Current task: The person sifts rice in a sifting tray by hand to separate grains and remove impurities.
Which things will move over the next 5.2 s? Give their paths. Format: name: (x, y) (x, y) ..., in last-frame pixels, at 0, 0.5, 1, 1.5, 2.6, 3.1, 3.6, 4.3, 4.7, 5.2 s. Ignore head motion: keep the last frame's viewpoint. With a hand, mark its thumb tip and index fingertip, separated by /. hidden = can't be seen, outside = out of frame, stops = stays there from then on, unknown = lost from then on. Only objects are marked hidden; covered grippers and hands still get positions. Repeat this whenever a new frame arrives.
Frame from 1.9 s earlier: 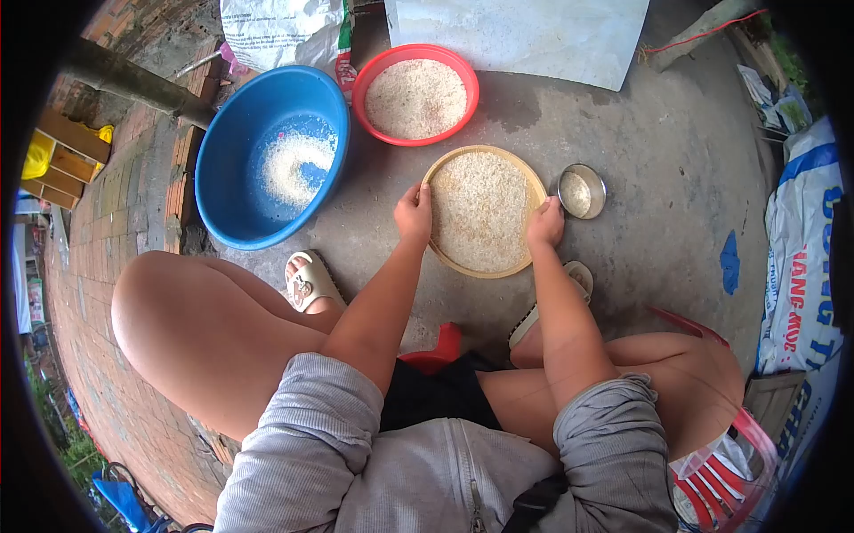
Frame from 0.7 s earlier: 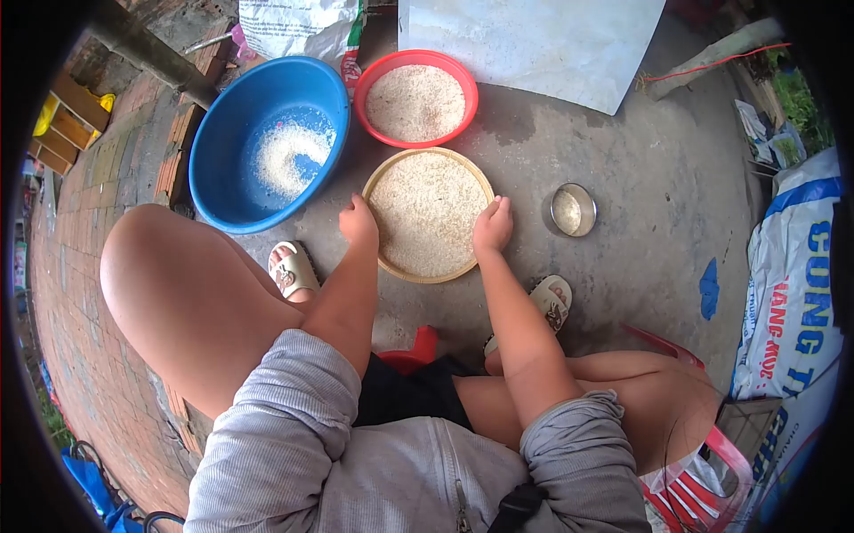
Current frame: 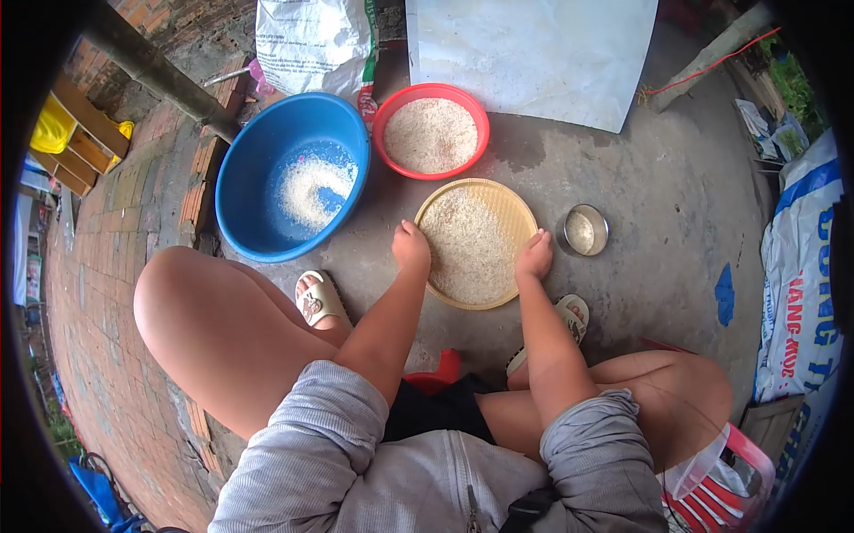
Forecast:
round woven bamboo sifting tray with rice: (475, 244) (458, 242) stops
left hand: (404, 220)/(406, 227) (399, 226)/(396, 232) (438, 223)/(433, 213) (454, 239)/(457, 229) (452, 265)/(461, 257) (461, 240)/(466, 235) (472, 223)/(480, 219) (490, 280)/(495, 276) (504, 235)/(509, 230) (497, 281)/(505, 272)
right hand: (540, 228)/(538, 237) (514, 233)/(519, 236) (517, 236)/(522, 236) (511, 226)/(512, 223) (507, 211)/(491, 209) (493, 216)/(476, 217) (482, 213)/(470, 216) (525, 215)/(501, 217) (514, 213)/(496, 219) unknown

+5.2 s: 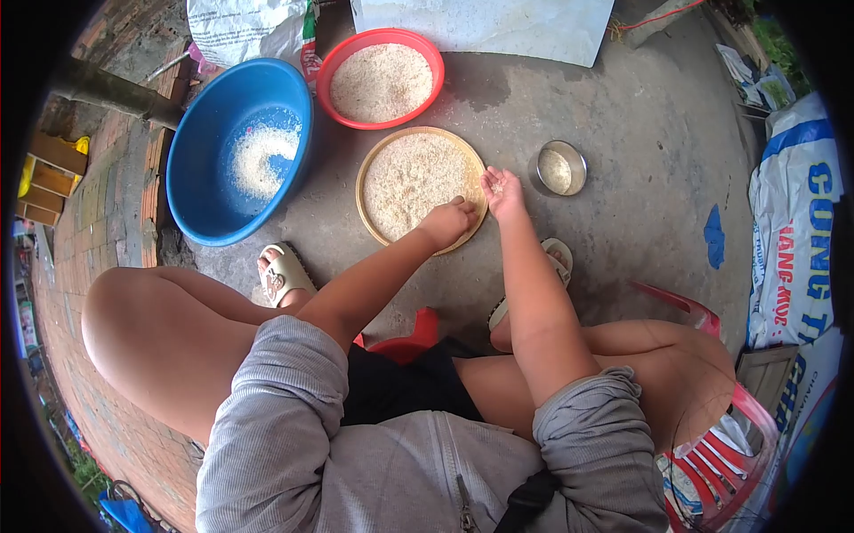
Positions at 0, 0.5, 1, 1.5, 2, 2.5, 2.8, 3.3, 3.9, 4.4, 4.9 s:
left hand: (467, 229)/(475, 220) (467, 176)/(469, 170) (456, 218)/(460, 214) (468, 183)/(474, 174) (405, 128)/(403, 123) (408, 188)/(409, 182) (411, 193)/(410, 191) (429, 170)/(431, 166) (426, 165)/(430, 158) (432, 153)/(436, 144) (451, 159)/(454, 152)

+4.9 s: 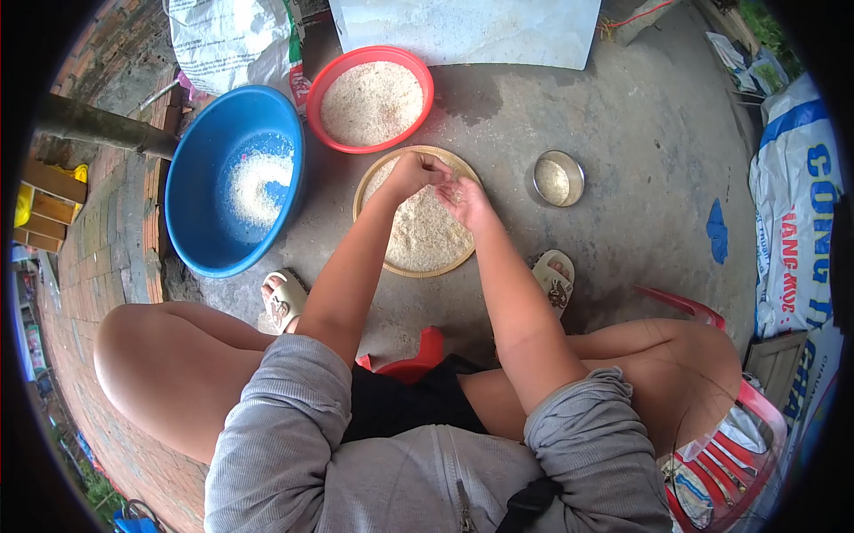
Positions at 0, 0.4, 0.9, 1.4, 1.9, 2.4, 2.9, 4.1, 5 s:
left hand: (445, 179)/(448, 171) (415, 175)/(414, 170) (418, 195)/(420, 189) (423, 191)/(423, 185) (422, 219)/(426, 209) (442, 212)/(446, 205) (431, 248)/(434, 241) (425, 192)/(426, 178) (417, 190)/(419, 178)
right hand: (457, 173)/(446, 179) (501, 150)/(496, 163) (535, 164)/(557, 153) (437, 183)/(434, 187) (466, 175)/(453, 179) (445, 183)/(434, 192) (475, 187)/(460, 191) (449, 186)/(436, 195) (454, 187)/(442, 193)

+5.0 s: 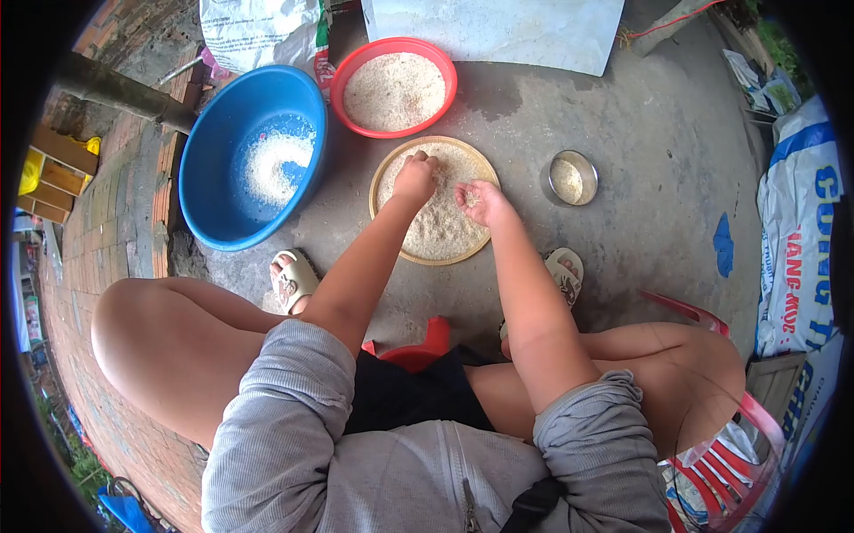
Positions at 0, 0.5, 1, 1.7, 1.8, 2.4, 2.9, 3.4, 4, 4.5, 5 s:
left hand: (435, 178)/(437, 167) (479, 170)/(478, 166) (422, 157)/(423, 157) (402, 214)/(407, 200) (411, 226)/(415, 212) (446, 194)/(446, 187) (428, 221)/(431, 216) (451, 224)/(455, 213) (471, 198)/(470, 188) (478, 197)/(480, 191) (440, 160)/(440, 158)
right hand: (471, 179)/(459, 184) (478, 177)/(472, 183) (568, 151)/(578, 154) (448, 182)/(449, 182) (449, 176)/(449, 177) (446, 170)/(434, 178) (476, 175)/(458, 180) (489, 176)/(476, 176) (498, 176)/(491, 182) (499, 174)/(483, 178) (568, 154)/(552, 159)

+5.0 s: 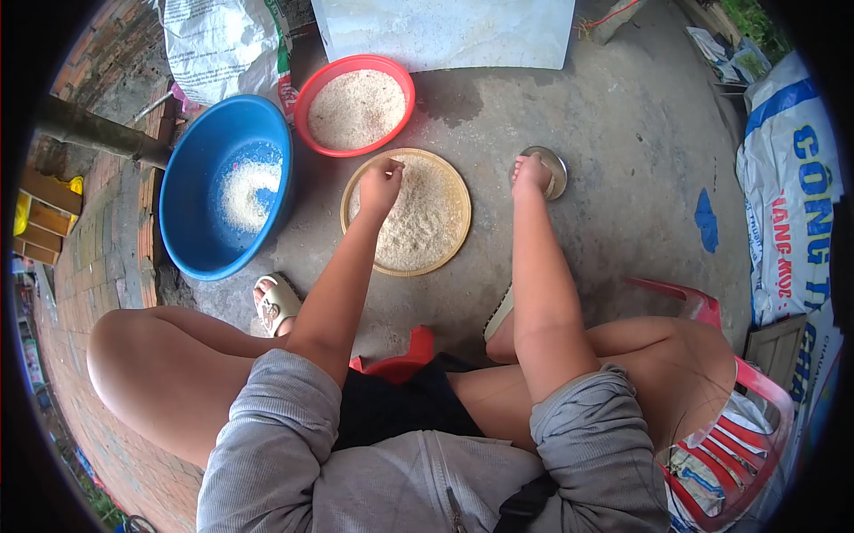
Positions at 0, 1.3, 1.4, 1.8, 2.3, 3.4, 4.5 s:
round woven bamboo sifting tray with rice: (406, 212) (431, 211) (402, 217) (421, 217) (415, 216) (404, 219) (405, 218)
left hand: (404, 172)/(403, 170) (369, 199)/(362, 205) (339, 205)/(333, 211) (358, 203)/(349, 210) (355, 208)/(346, 213) (397, 230)/(395, 227) (414, 233)/(417, 225)
right hand: (533, 150)/(517, 157) (491, 194)/(497, 190) (459, 197)/(464, 195) (479, 198)/(483, 197) (473, 191)/(478, 193) (457, 183)/(460, 179) (476, 180)/(459, 184)

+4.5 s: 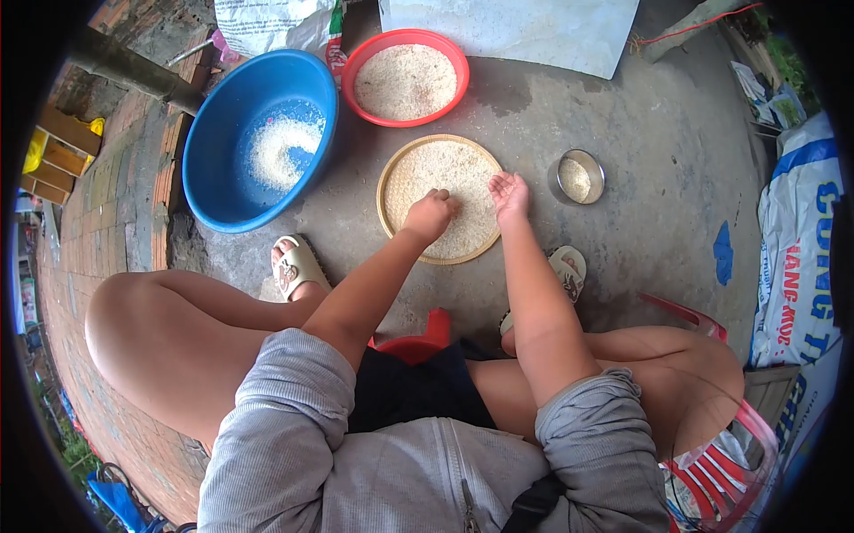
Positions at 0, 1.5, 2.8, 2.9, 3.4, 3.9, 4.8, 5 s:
left hand: (450, 213)/(453, 207) (485, 233)/(487, 226) (485, 164)/(489, 156) (486, 158)/(487, 149) (466, 174)/(467, 167) (447, 139)/(445, 140) (399, 175)/(398, 168) (433, 169)/(433, 167)
right hand: (517, 172)/(500, 173) (525, 177)/(512, 187) (502, 163)/(485, 170) (504, 160)/(487, 161) (500, 165)/(484, 167) (553, 152)/(541, 160) (464, 205)/(465, 199) (464, 183)/(465, 182)

